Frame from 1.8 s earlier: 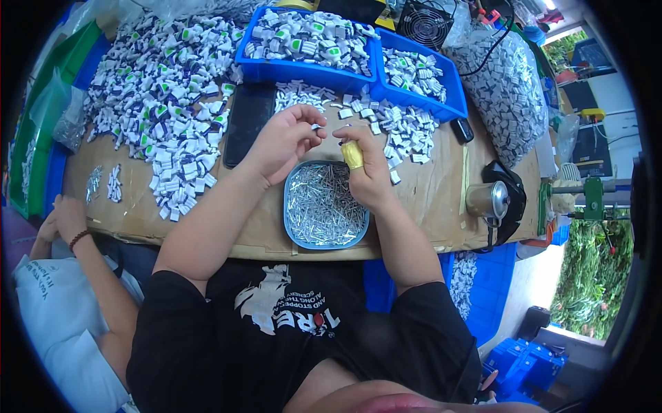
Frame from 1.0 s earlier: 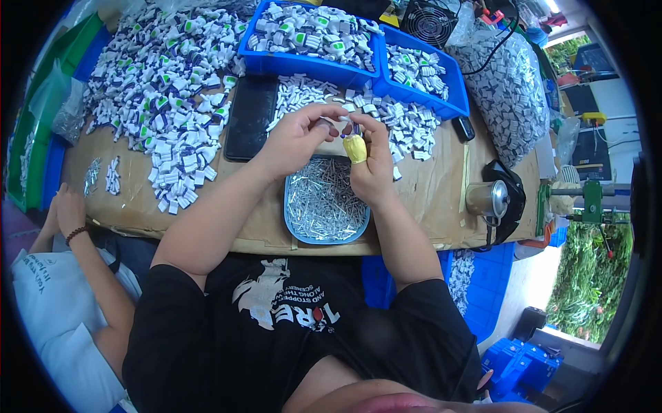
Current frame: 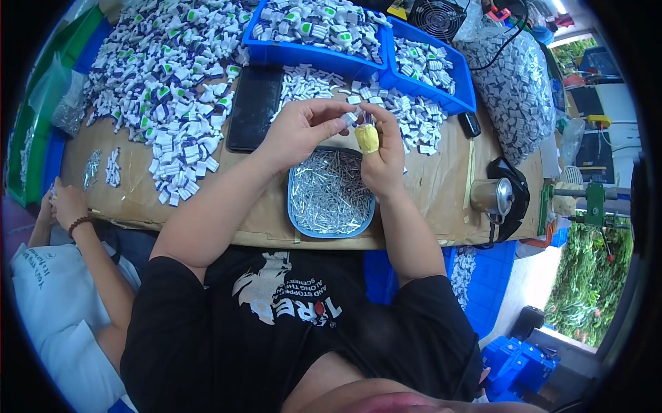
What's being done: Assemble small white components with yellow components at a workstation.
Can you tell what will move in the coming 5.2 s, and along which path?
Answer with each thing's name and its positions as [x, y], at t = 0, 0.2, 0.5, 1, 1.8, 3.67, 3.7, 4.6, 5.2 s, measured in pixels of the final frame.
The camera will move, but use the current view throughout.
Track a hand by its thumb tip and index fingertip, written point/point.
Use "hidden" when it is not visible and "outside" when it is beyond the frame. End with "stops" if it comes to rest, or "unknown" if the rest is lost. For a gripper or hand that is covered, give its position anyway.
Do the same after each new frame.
white and purple toy body with green patch: [366, 119] [356, 121] [359, 124] [360, 125] [360, 128] [318, 98] [319, 98] hidden hidden
white square plastic piece: [348, 119] [332, 97] [345, 113] [347, 122] [347, 123] hidden hidden hidden hidden
left hand: [343, 124]/[353, 109] [333, 107]/[339, 91] [339, 116]/[348, 102] [339, 117]/[352, 109] [339, 118]/[351, 109] [311, 87]/[321, 77] [312, 87]/[321, 78] [320, 86]/[329, 88] [328, 90]/[321, 99]
right hand: [359, 131]/[362, 106] [355, 133]/[357, 110] [354, 136]/[357, 112] [355, 138]/[360, 112] [354, 143]/[358, 116] [460, 86]/[452, 65] [448, 91]/[444, 70] [417, 117]/[420, 79] [513, 118]/[536, 85]

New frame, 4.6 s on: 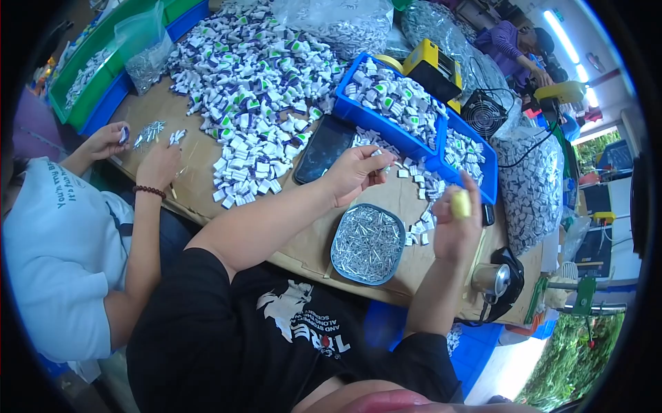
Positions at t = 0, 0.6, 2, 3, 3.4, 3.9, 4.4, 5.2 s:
white square plastic piece: hidden hidden [406, 205] [401, 189] [402, 201] [404, 204] [399, 211] hidden
left hand: [387, 155]/[392, 158] [392, 161]/[383, 166] [413, 194]/[417, 204] [400, 190]/[402, 188] [401, 206]/[405, 200] [405, 201]/[402, 204] [407, 203]/[398, 214] [314, 122]/[318, 110]
right hand: [454, 201]/[463, 172] [522, 213]/[545, 190] [407, 212]/[416, 190] [404, 207]/[414, 187] [408, 215]/[414, 200] [395, 215]/[412, 198] [386, 216]/[403, 205] [468, 205]/[470, 180]

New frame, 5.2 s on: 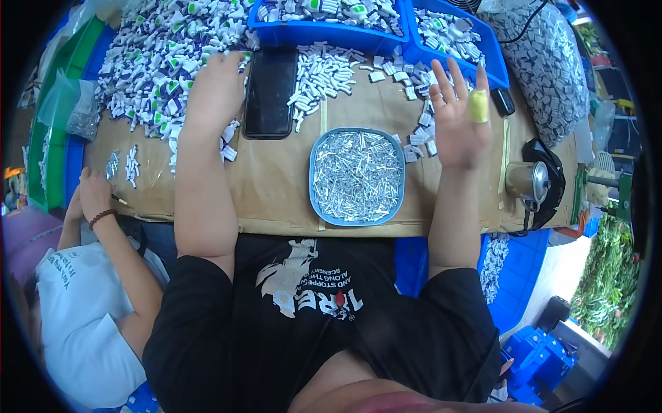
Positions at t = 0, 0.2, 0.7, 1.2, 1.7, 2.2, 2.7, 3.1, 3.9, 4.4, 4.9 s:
white and purple toy body with green patch: hidden [243, 57] [244, 56] [323, 65] [368, 94] [373, 100] [374, 102] [367, 100] [386, 97] [412, 95] [418, 94]
thin metal pin: hidden hidden hidden hidden [357, 131] [365, 113] [370, 114] [365, 116] hidden hidden hidden
left hand: [241, 68]/[240, 53] [238, 85]/[244, 71] [235, 82]/[242, 65] [318, 74]/[316, 52] [358, 108]/[357, 88] [358, 109]/[359, 93] [360, 113]/[361, 96] [356, 113]/[361, 104] [348, 113]/[353, 102] [295, 111]/[295, 92] [325, 93]/[317, 87]
right hand: [469, 95]/[464, 60] [361, 171]/[345, 148] [360, 185]/[337, 180] [362, 172]/[343, 167] [373, 141]/[367, 124] [380, 132]/[375, 116] [384, 131]/[386, 120] [377, 131]/[380, 125] [386, 127]/[383, 81] [416, 123]/[416, 88] [428, 125]/[417, 84]

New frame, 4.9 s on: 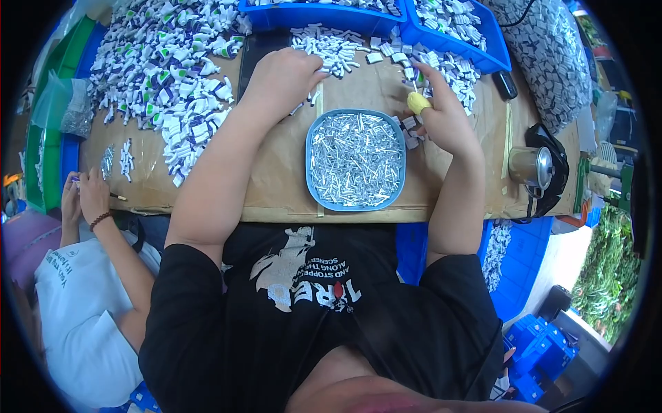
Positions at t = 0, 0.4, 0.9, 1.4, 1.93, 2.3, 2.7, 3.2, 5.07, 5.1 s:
white and purple toy body with green patch: [418, 76] [411, 80] [413, 81] [410, 87] [364, 94] [366, 96] [364, 97] [375, 89] [372, 99] [370, 96]
small white plastic peg: hidden [341, 74] [364, 88] [357, 78] [346, 65] [358, 77] [364, 84] [378, 82] hidden hidden
left hand: [321, 76]/[312, 70] [334, 81]/[331, 73] [354, 95]/[361, 92] [352, 76]/[355, 86] [335, 62]/[353, 68] [349, 74]/[362, 76] [355, 81]/[364, 80] [357, 84]/[375, 74] [355, 81]/[365, 77] [358, 84]/[366, 80]
right hand: [429, 108]/[417, 66] [418, 110]/[409, 72] [417, 104]/[413, 69] [391, 116]/[417, 60] [379, 112]/[350, 80] [383, 114]/[356, 82] [374, 111]/[354, 84] [375, 106]/[367, 74] [375, 115]/[375, 79] [378, 118]/[377, 78]

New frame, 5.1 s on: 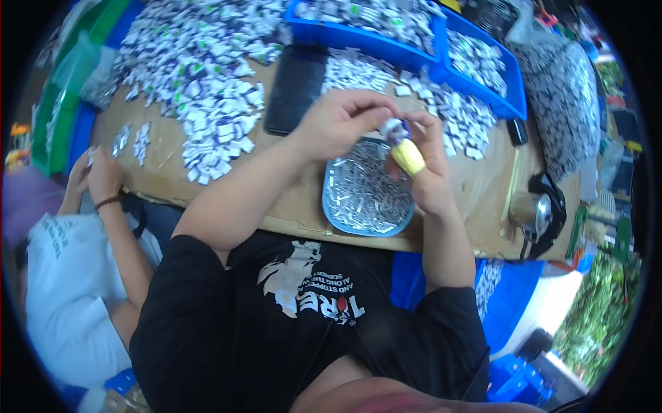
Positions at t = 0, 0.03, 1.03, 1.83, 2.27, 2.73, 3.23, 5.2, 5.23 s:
white and purple toy body with green patch: [398, 132] [396, 129] [398, 133] [405, 149] [400, 139] hidden hidden hidden hidden
white square plastic piece: [389, 127] [388, 125] [392, 130] [394, 149] [386, 138] hidden hidden hidden hidden
white and purple toy body with green patch: hidden hidden hidden hidden hidden hidden [321, 68] [422, 117] [429, 116]
left hand: [386, 113]/[395, 110] [388, 116]/[396, 113] [394, 118]/[390, 139] [400, 128]/[402, 152] [385, 130]/[375, 132] [268, 62]/[269, 47] [342, 74]/[325, 64] [390, 127]/[395, 115] [389, 119]/[392, 106]
right hand: [399, 148]/[404, 114] [400, 150]/[405, 112] [397, 158]/[401, 118] [385, 173]/[399, 134] [385, 154]/[395, 130] [431, 147]/[439, 78] [376, 201]/[354, 189] [411, 140]/[419, 99] [419, 138]/[430, 97]

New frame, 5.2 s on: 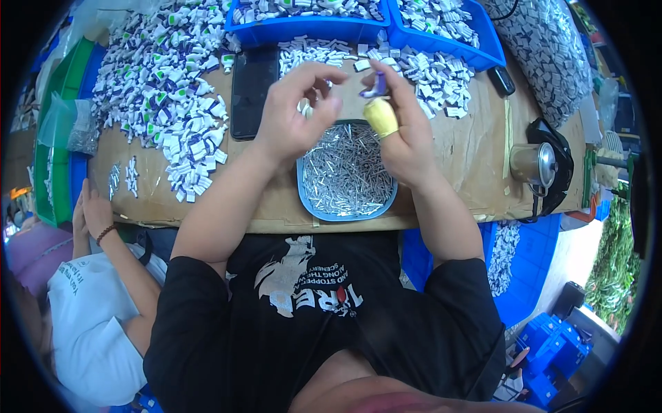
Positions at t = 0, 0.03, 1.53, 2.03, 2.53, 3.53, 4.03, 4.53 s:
white and purple toy body with green patch: [378, 86] [384, 83] [448, 83] [460, 90] [378, 90] [355, 104] [357, 109] [356, 111]
white square plastic piece: hidden hidden [397, 78] [370, 84] [333, 99] [335, 119] hidden hidden
small white plastic peg: hidden hidden hidden hidden [328, 76] [349, 90] [351, 97] [350, 98]
left hand: [344, 105]/[347, 91] [343, 97]/[343, 83] [381, 94]/[388, 91] [367, 83]/[372, 73] [317, 77]/[333, 78] [339, 100]/[338, 94] [343, 112]/[338, 105] [344, 115]/[338, 105]
right hand: [372, 113]/[369, 68] [380, 108]/[380, 63] [434, 100]/[452, 60] [444, 108]/[471, 68] [374, 109]/[372, 71] [355, 124]/[352, 94] [358, 130]/[351, 100] [361, 130]/[352, 102]

